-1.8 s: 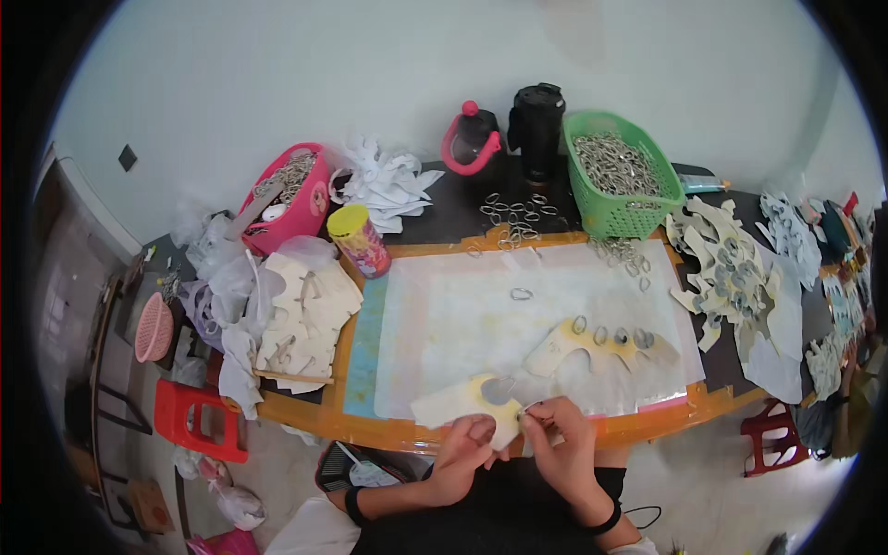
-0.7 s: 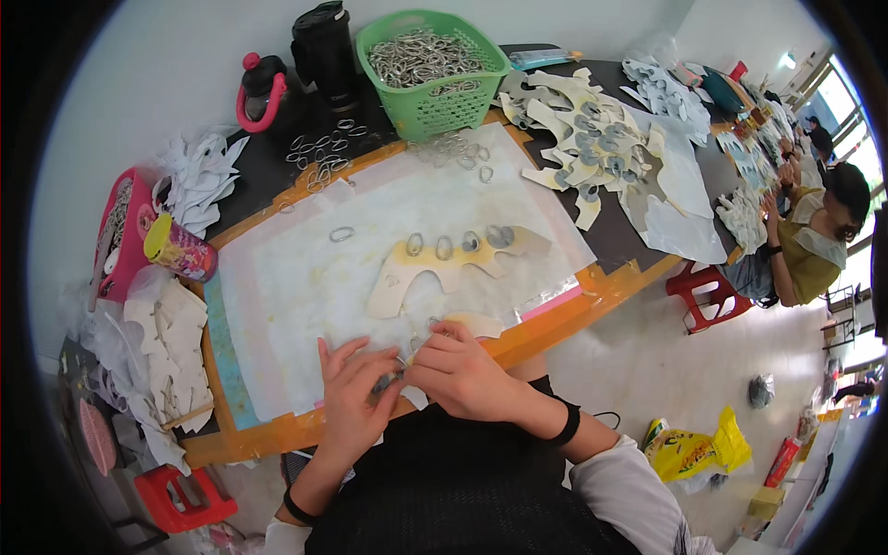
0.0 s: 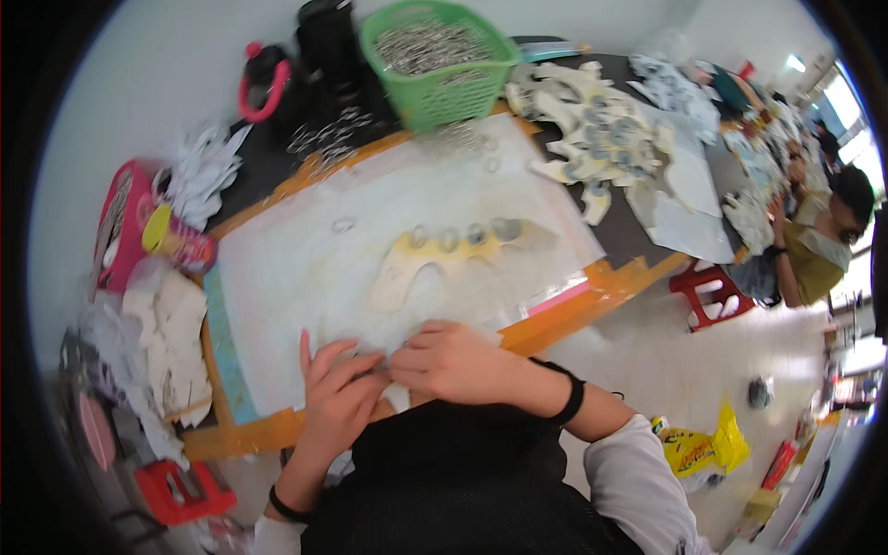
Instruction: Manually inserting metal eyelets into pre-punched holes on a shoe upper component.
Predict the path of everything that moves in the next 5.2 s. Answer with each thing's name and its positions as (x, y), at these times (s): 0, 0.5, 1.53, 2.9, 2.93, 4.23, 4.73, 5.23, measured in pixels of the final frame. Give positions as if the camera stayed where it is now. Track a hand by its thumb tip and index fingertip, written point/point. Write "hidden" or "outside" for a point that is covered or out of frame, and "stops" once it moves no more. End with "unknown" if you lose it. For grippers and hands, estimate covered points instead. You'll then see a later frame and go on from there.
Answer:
cream shoe upper piece with metal rings: (391, 366) (411, 364) (410, 366) (414, 369) (412, 366) (371, 361) (395, 384) (390, 376)
left hand: (378, 384)/(384, 380) (398, 382)/(409, 376) (390, 386)/(400, 380) (401, 405)/(405, 389) (400, 405)/(404, 387) (391, 381)/(379, 395) (395, 392)/(385, 392) (402, 391)/(380, 398)
right hand: (424, 378)/(410, 366) (453, 378)/(435, 367) (447, 393)/(434, 380) (434, 407)/(413, 385) (428, 406)/(408, 385) (397, 376)/(386, 346) (401, 376)/(398, 316) (424, 386)/(409, 361)

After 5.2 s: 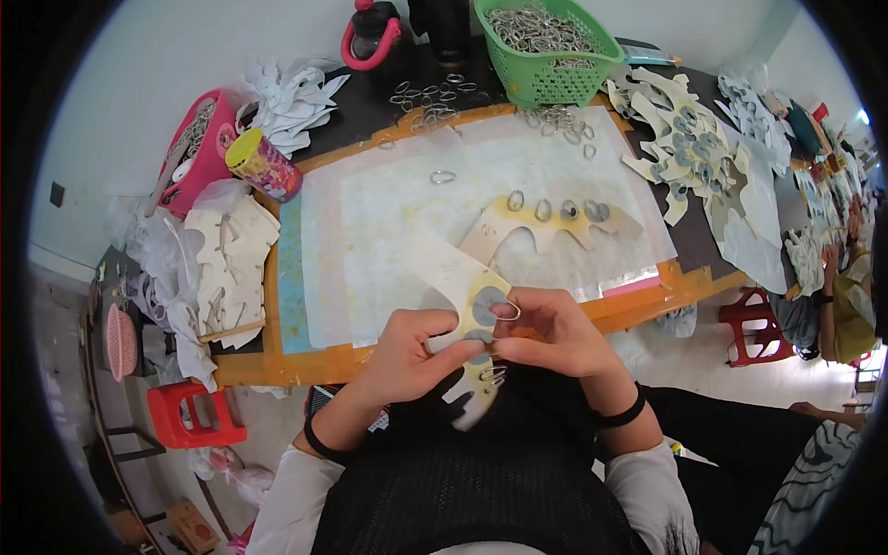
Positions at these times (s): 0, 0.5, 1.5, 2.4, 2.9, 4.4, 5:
cream shoe upper piece with metal rings: (473, 330) (476, 332) (493, 334) (485, 357) (487, 326) (460, 321) (485, 324)
left hand: (480, 347)/(456, 350) (485, 365)/(491, 350) (495, 363)/(504, 346) (490, 326)/(511, 331) (457, 317)/(481, 309) (464, 335)/(459, 291) (462, 338)/(469, 319)
right hand: (506, 344)/(494, 318) (499, 328)/(489, 337) (519, 324)/(501, 343) (529, 306)/(509, 339) (526, 297)/(518, 316) (493, 334)/(500, 323) (521, 321)/(516, 315)

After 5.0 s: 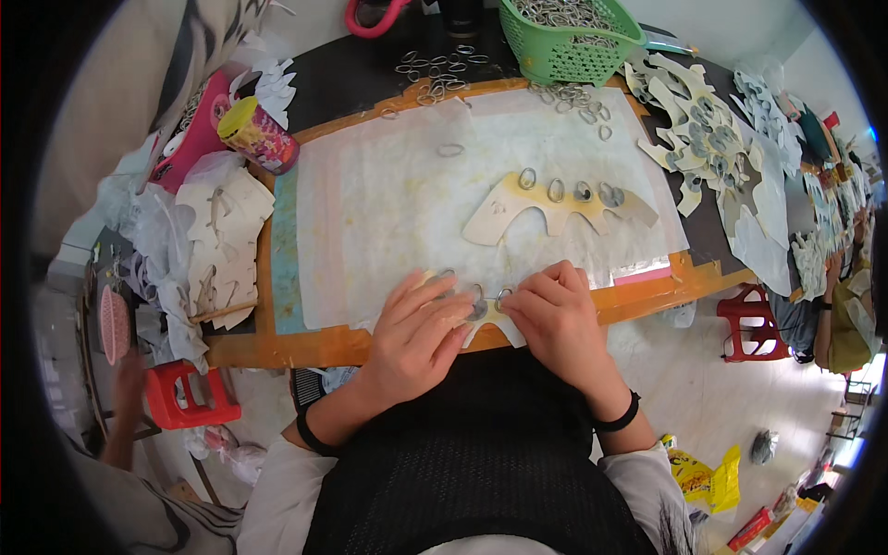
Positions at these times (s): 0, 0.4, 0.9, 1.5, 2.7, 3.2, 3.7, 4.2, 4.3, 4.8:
cream shoe upper piece with metal rings: (484, 309) (480, 306) (491, 312) (506, 322) (512, 323) (518, 323) (504, 321) (502, 320) (501, 321) (477, 311)
left hand: (460, 323)/(468, 304) (458, 346)/(463, 317) (486, 330)/(488, 296) (502, 318)/(509, 302) (500, 322)/(507, 314) (506, 323)/(518, 317) (494, 320)/(495, 313) (486, 319)/(497, 307) (481, 329)/(497, 313) (455, 347)/(479, 326)
right hand: (521, 307)/(518, 300) (522, 309)/(518, 300) (523, 312)/(516, 303) (526, 321)/(524, 314) (547, 328)/(539, 312) (552, 335)/(538, 312) (537, 331)/(525, 302) (533, 330)/(521, 310) (531, 332)/(523, 314) (517, 346)/(507, 325)

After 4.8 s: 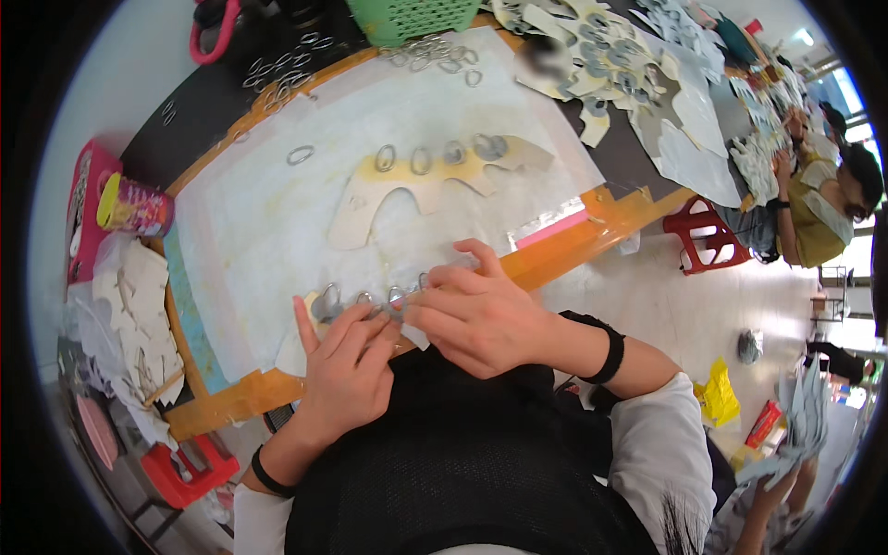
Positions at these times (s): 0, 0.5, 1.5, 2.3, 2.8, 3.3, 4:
cream shoe upper piece with metal rings: (387, 311) (384, 309) (399, 317) (350, 331) (358, 327) (377, 338) (376, 343)
left hand: (378, 354)/(395, 326) (378, 356)/(391, 319) (407, 325)/(410, 310) (367, 317)/(368, 307) (362, 325)/(350, 294) (345, 340)/(352, 301) (379, 345)/(384, 314)
right hand: (441, 336)/(422, 319) (437, 340)/(424, 326) (439, 320)/(434, 279) (402, 322)/(405, 314) (404, 329)/(401, 333) (404, 333)/(406, 344) (413, 341)/(415, 352)

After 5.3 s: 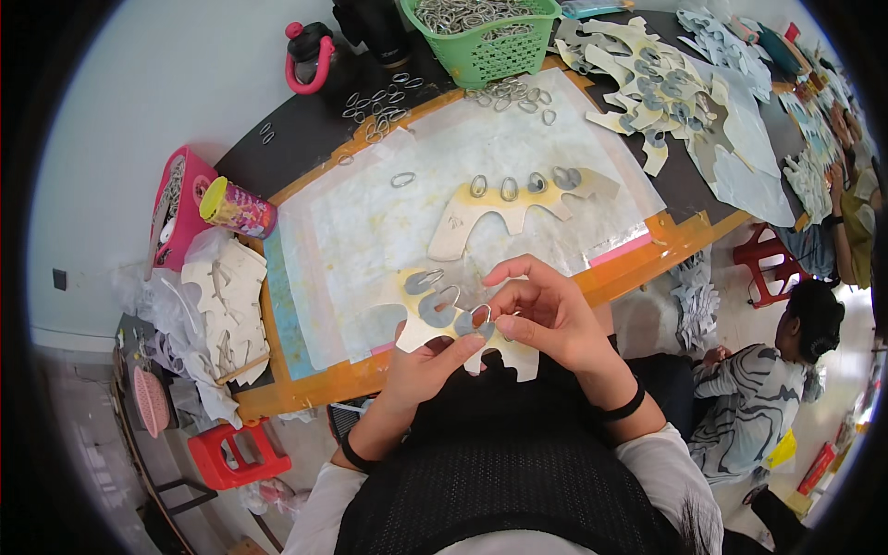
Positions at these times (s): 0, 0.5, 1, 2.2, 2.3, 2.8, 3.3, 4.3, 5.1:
cream shoe upper piece with metal rings: (458, 325) (460, 313) (452, 310) (477, 323) (486, 324) (492, 318) stops
left hand: (477, 336)/(470, 297) (482, 334)/(458, 279) (477, 327)/(458, 286) (498, 368)/(495, 340) (519, 324)/(519, 283) (518, 321)/(521, 316) (519, 322)/(523, 318) (502, 338)/(504, 332) (504, 328)/(510, 316)
right hand: (502, 323)/(492, 280) (505, 320)/(505, 287) (498, 320)/(495, 302) (539, 300)/(539, 297) (538, 302)/(538, 299) (558, 321)/(547, 308) (574, 318)/(553, 302) (562, 342)/(547, 306) (554, 342)/(538, 315)

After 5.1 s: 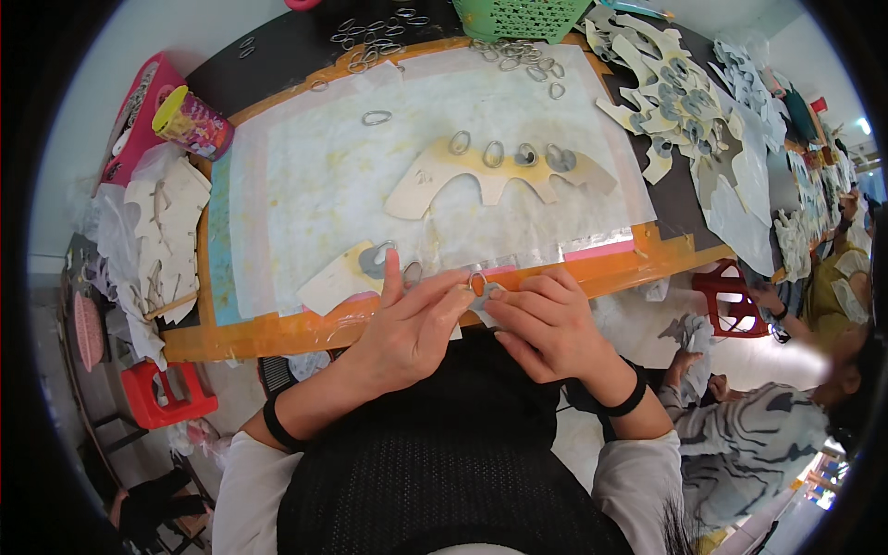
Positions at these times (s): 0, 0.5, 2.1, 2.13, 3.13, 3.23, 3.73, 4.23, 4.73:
cream shoe upper piece with metal rings: (447, 291) (439, 290) (623, 218) stops
cream shoe upper piece with metal rings: (497, 166) (497, 166) (369, 227) (368, 229) (389, 276) (394, 288) (437, 299) (427, 296) (430, 304)
left hand: (455, 306)/(465, 296) (455, 328)/(472, 303) (317, 234)/(294, 207) (316, 235)/(291, 207) (381, 301)/(339, 259) (384, 321)/(343, 275) (374, 328)/(354, 299) (386, 298)/(374, 251) (376, 298)/(382, 288)
right hand: (507, 333)/(497, 300) (521, 308)/(528, 268) (699, 219)/(708, 206) (705, 222)/(712, 211) (407, 275)/(394, 261) (419, 285)/(403, 275) (397, 296)/(388, 282) (398, 286)/(396, 280) (405, 315)/(394, 292)

